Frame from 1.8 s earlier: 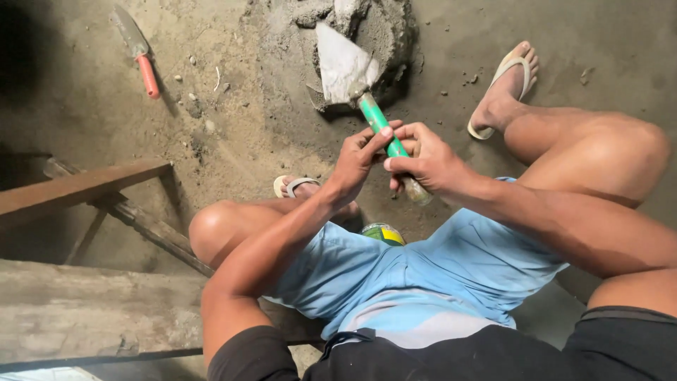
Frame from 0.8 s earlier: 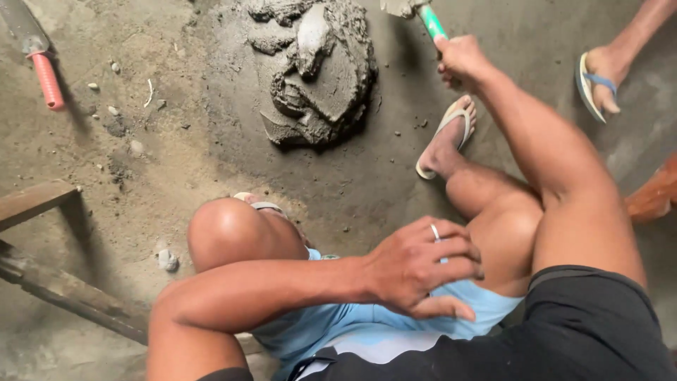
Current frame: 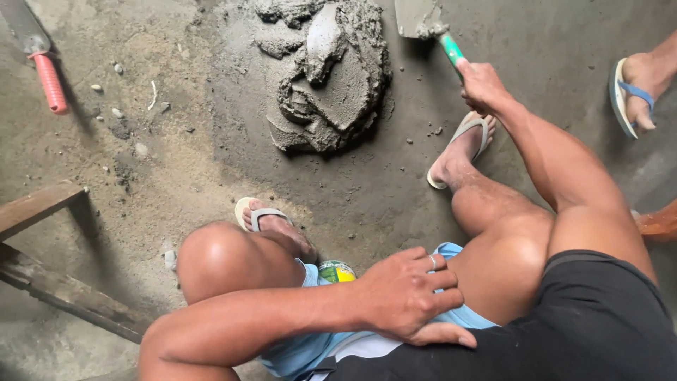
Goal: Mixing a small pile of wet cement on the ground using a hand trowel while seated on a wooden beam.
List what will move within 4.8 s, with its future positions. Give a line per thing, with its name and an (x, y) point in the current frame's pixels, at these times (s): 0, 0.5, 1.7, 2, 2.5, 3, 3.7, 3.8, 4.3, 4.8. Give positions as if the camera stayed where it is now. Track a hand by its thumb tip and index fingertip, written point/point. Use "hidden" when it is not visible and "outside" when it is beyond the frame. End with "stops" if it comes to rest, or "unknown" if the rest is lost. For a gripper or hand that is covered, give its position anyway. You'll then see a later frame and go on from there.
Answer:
green-handled trowel: (445, 40) (468, 26) (430, 25) (431, 27) (443, 15) (553, 64) (390, 318) (362, 306) (229, 152) (223, 71)
left hand: (475, 344)/(441, 303) (471, 347)/(435, 305) (461, 323)/(426, 293) (462, 329)/(427, 299) (445, 321)/(413, 298) (441, 366)/(425, 336) (399, 337)/(391, 271) (395, 337)/(392, 273) (235, 192)/(227, 186) (215, 107)/(201, 104)
right hand: (461, 61)/(466, 81) (478, 32)/(463, 65) (418, 32)/(420, 42) (408, 49)/(411, 53) (427, 32)/(431, 40) (529, 66)/(543, 82) (391, 361)/(394, 318) (381, 346)/(382, 326) (372, 276)/(384, 248) (428, 267)/(422, 247)

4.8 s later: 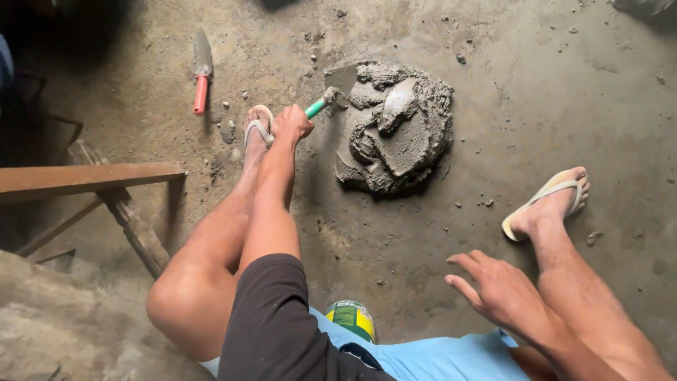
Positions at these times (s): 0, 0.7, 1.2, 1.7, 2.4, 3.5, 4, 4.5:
green-handled trowel: (324, 102) (333, 157) (316, 128) (335, 83) (375, 167) (358, 98) (383, 160) (311, 169)
left hand: (310, 124)/(301, 121) (308, 175)/(303, 173) (296, 137)/(277, 136) (330, 93)/(326, 94) (350, 162)/(342, 159) (334, 107)/(333, 108) (364, 162)/(356, 162) (271, 169)/(284, 197)
right hand: (450, 278)/(449, 263) (418, 296)/(422, 273) (441, 267)/(445, 234) (456, 256)/(460, 229) (461, 258)/(467, 232) (476, 229)/(478, 228) stops

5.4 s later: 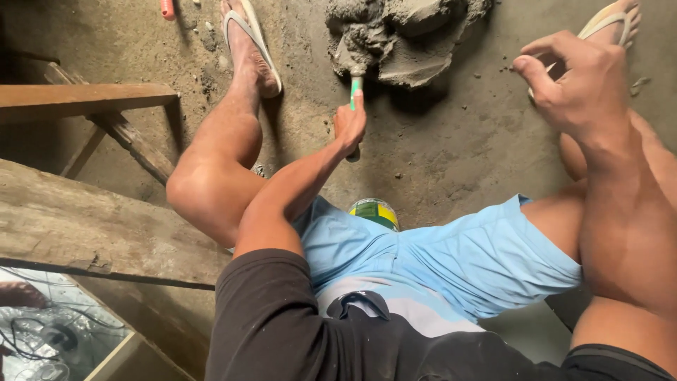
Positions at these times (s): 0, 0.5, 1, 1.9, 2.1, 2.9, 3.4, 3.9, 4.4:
green-handled trowel: (357, 78) (381, 57) (380, 61) (428, 50) (447, 46) (384, 104) (473, 63) (379, 101) (355, 125)
left hand: (357, 90)/(362, 121) (373, 73)/(387, 102) (383, 114)/(369, 86) (399, 205)/(371, 200) (379, 181)/(379, 180) (379, 204)/(390, 188) (373, 208)/(385, 194) (374, 214)/(386, 202) (375, 218)/(386, 205)
right hand: (520, 56)/(524, 57) (529, 80)/(536, 65) (492, 107)/(500, 79) (413, 85)/(422, 79) (436, 61)/(444, 70) (402, 137)/(402, 109) (461, 97)/(477, 85) (386, 131)/(395, 111) (360, 148)/(370, 141)

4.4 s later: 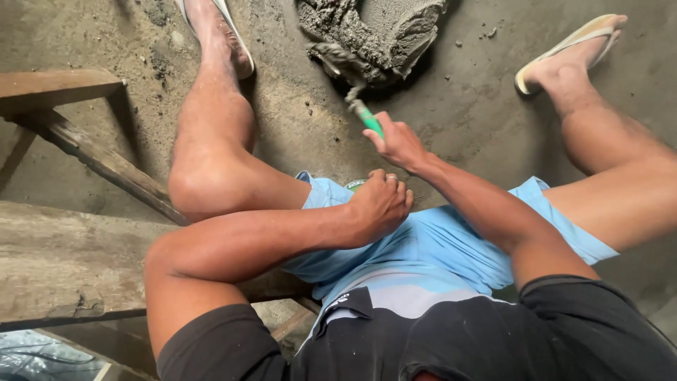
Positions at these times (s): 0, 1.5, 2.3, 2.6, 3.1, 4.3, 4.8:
green-handled trowel: (360, 108) (366, 104) (424, 14) (352, 18) (406, 60) (333, 35) (384, 64)
left hand: (398, 206)/(405, 191) (386, 208)/(386, 201) (389, 206)/(405, 191) (388, 208)/(403, 193) (392, 201)/(398, 192) (392, 196)/(403, 180) (388, 201)/(391, 192)
right hand: (369, 132)/(377, 123) (368, 119)/(374, 125) (414, 31)/(414, 39) (350, 49)/(362, 30) (396, 91)/(405, 79) (353, 73)/(350, 48) (411, 83)/(403, 74)

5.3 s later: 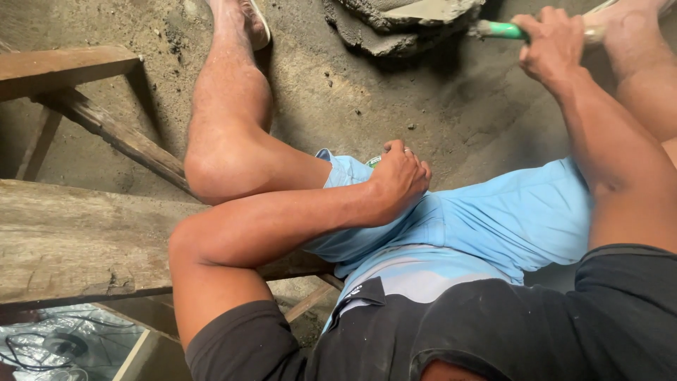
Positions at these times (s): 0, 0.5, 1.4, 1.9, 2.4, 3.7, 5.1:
green-handled trowel: (487, 29) (434, 8) (448, 43) (444, 11) (420, 64) (514, 9) (509, 5)
left hand: (413, 175)/(417, 163) (415, 177)/(417, 171) (418, 179)/(421, 168) (417, 183)/(417, 178) (420, 186)/(419, 182) (418, 180)/(420, 174) (422, 175)/(425, 163)
right hand: (525, 46)/(513, 25) (445, 43)/(444, 22) (480, 66)/(474, 42) (454, 48)/(463, 19) (433, 98)/(432, 79) (511, 19)/(509, 42) (508, 23)/(492, 46)

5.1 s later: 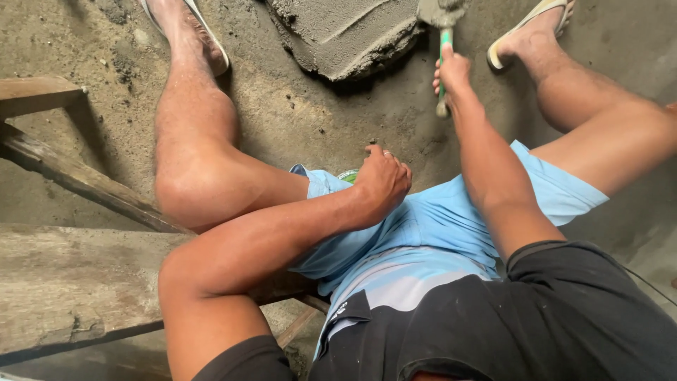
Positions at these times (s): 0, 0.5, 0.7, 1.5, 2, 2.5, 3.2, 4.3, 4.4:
green-handled trowel: (446, 32) (443, 25) (430, 2) (342, 7) (351, 85) (361, 85) (453, 62) (437, 34) (420, 37)
left hand: (398, 179)/(398, 168) (390, 184)/(402, 170) (389, 186)/(402, 172) (393, 189)/(401, 174) (392, 179)/(395, 168) (401, 178)/(404, 165) (397, 172)/(400, 162) (393, 193)/(398, 188) (393, 193)/(399, 187)
right hand: (448, 46)/(438, 65) (450, 34)/(431, 48) (436, 10)/(419, 28) (349, 21)/(345, 39) (361, 95)/(374, 98) (370, 100)/(383, 101) (458, 69)/(455, 88) (442, 44)/(427, 67) (427, 43)/(413, 67)

